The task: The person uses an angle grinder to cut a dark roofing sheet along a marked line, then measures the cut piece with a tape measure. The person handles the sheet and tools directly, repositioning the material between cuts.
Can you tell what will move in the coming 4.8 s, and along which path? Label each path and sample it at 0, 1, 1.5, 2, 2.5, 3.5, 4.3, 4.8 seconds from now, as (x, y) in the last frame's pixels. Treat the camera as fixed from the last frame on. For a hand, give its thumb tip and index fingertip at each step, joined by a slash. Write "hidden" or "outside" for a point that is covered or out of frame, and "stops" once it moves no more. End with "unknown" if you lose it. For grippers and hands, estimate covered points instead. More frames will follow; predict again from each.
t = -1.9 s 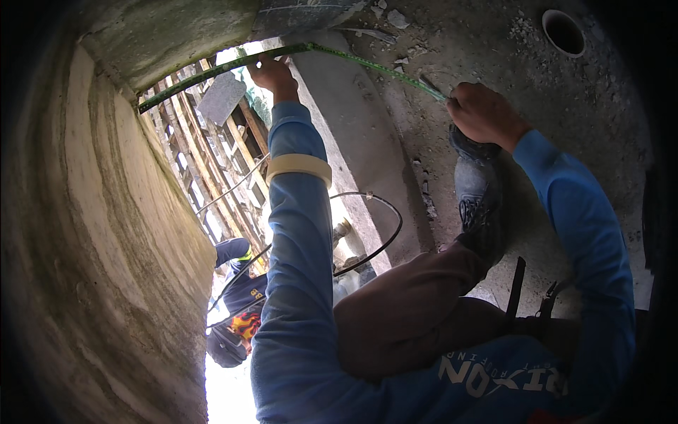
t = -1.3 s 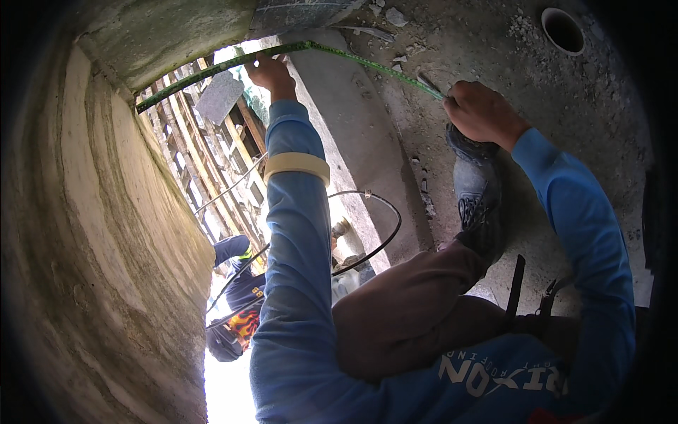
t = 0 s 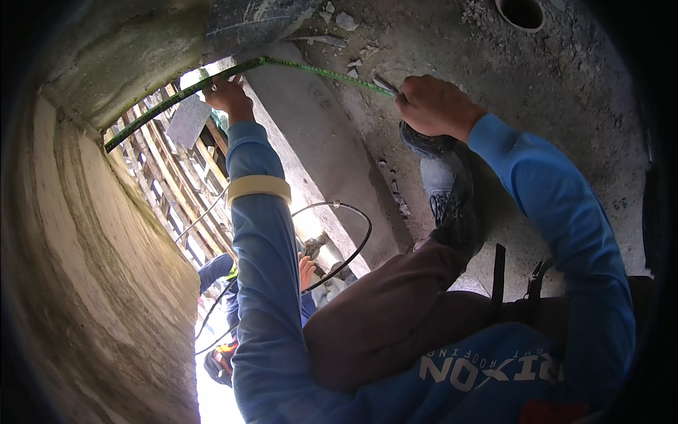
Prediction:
tape measure with dark case and green blade: (426, 140) (422, 142) (421, 142) (418, 143) (418, 140) (497, 111) (593, 355) hidden
left hand: (217, 78)/(205, 78) (211, 79)/(207, 78) (212, 79)/(207, 78) (211, 78)/(207, 77) (215, 73)/(210, 73) (317, 77)/(294, 73) (465, 137)/(451, 114) unknown
right hand: (403, 101)/(413, 101) (400, 101)/(409, 100) (399, 103)/(408, 103) (398, 103)/(405, 100) (406, 102)/(410, 96) (537, 123)/(525, 105) (614, 336)/(630, 284) unknown

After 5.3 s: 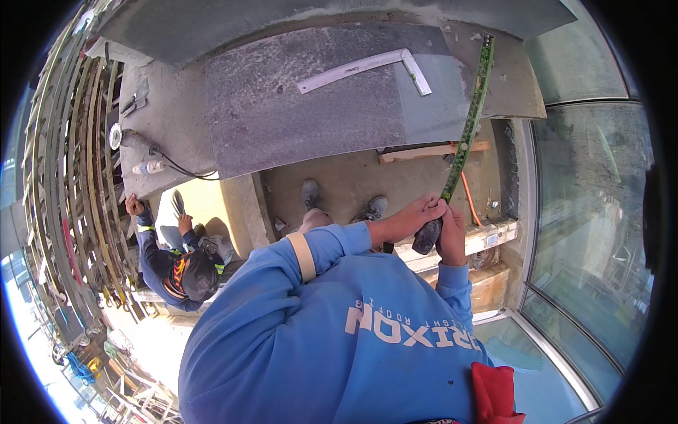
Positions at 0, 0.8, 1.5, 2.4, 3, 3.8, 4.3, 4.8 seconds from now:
tape measure with dark case and green blade: (427, 235) (260, 182) (250, 204) (253, 206) (255, 210) (253, 203) (256, 198) (252, 204)
long pointed metal blade: hidden hidden hidden hidden outside outside outside (242, 125)
left hand: (439, 206)/(443, 204) (245, 158)/(256, 165) (236, 181)/(245, 194) (241, 181)/(251, 187) (241, 187)/(250, 193) (241, 183)/(251, 190) stops
right hand: (440, 203)/(428, 207) (256, 153)/(260, 152) (292, 107)/(296, 108) (241, 125)/(228, 129) (221, 67)/(206, 49) outside unknown

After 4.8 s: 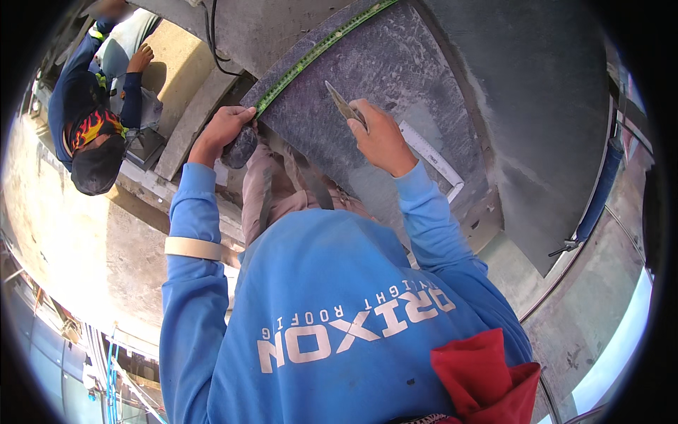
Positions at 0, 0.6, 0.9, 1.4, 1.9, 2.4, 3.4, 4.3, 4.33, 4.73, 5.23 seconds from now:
long pointed metal blade: (350, 110) (317, 92) (313, 95) (311, 98) (310, 99) (303, 80) (338, 18) (315, 13) (310, 13) (265, 16) (339, 18)
right hand: (354, 121)/(352, 100) (337, 115)/(311, 82) (331, 118)/(306, 85) (329, 119)/(303, 88) (328, 118)/(301, 88) (335, 94)/(302, 74) (299, 56)/(288, 56) (298, 58)/(300, 58) (296, 59)/(299, 59) (272, 67)/(280, 66) (305, 60)/(308, 61)

